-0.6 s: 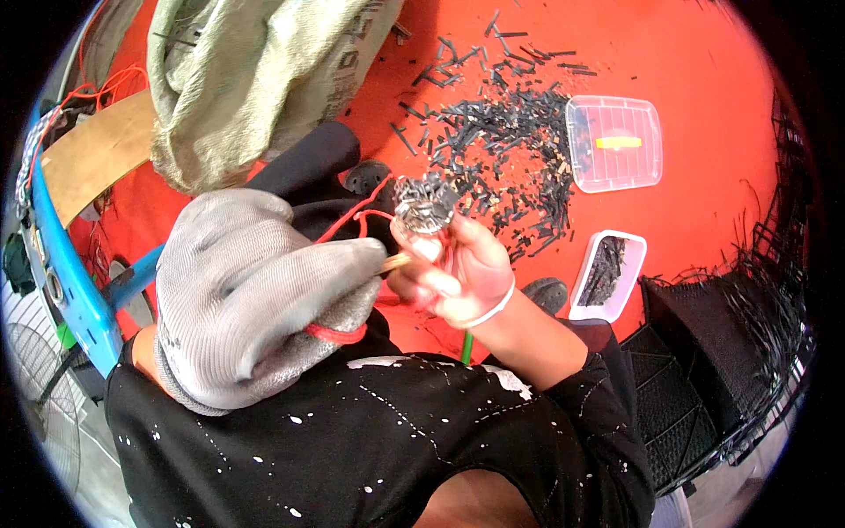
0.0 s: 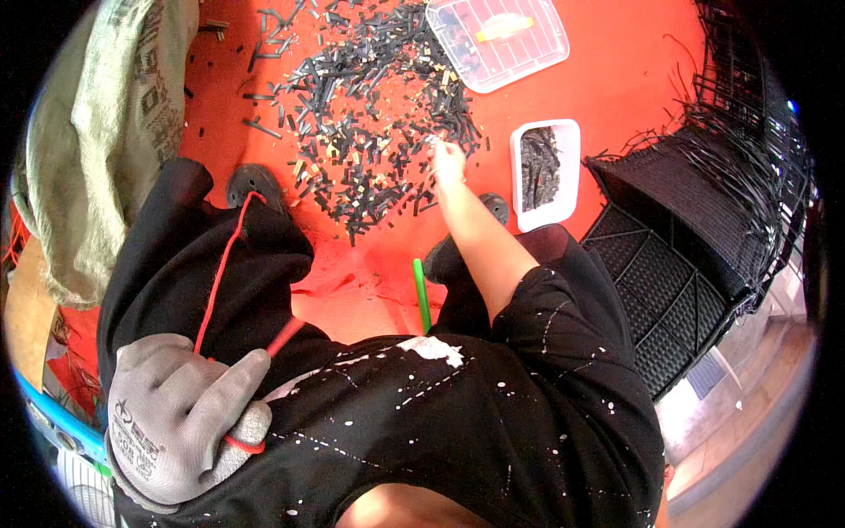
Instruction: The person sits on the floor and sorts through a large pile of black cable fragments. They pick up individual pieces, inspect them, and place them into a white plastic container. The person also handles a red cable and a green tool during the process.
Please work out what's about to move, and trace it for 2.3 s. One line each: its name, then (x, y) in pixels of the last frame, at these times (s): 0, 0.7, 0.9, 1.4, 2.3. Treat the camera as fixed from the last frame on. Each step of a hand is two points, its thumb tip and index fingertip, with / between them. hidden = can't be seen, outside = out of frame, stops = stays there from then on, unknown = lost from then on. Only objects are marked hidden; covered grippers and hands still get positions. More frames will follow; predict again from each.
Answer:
red cable: (246, 446) (250, 455) (251, 454) (268, 461) (274, 466)
round magnet covered in metal bits: (434, 143) (414, 101) (402, 117) (400, 102) (394, 134)
right hand: (428, 137)/(429, 145) (410, 104)/(417, 105) (397, 116)/(406, 116) (395, 106)/(403, 105) (390, 140)/(397, 135)

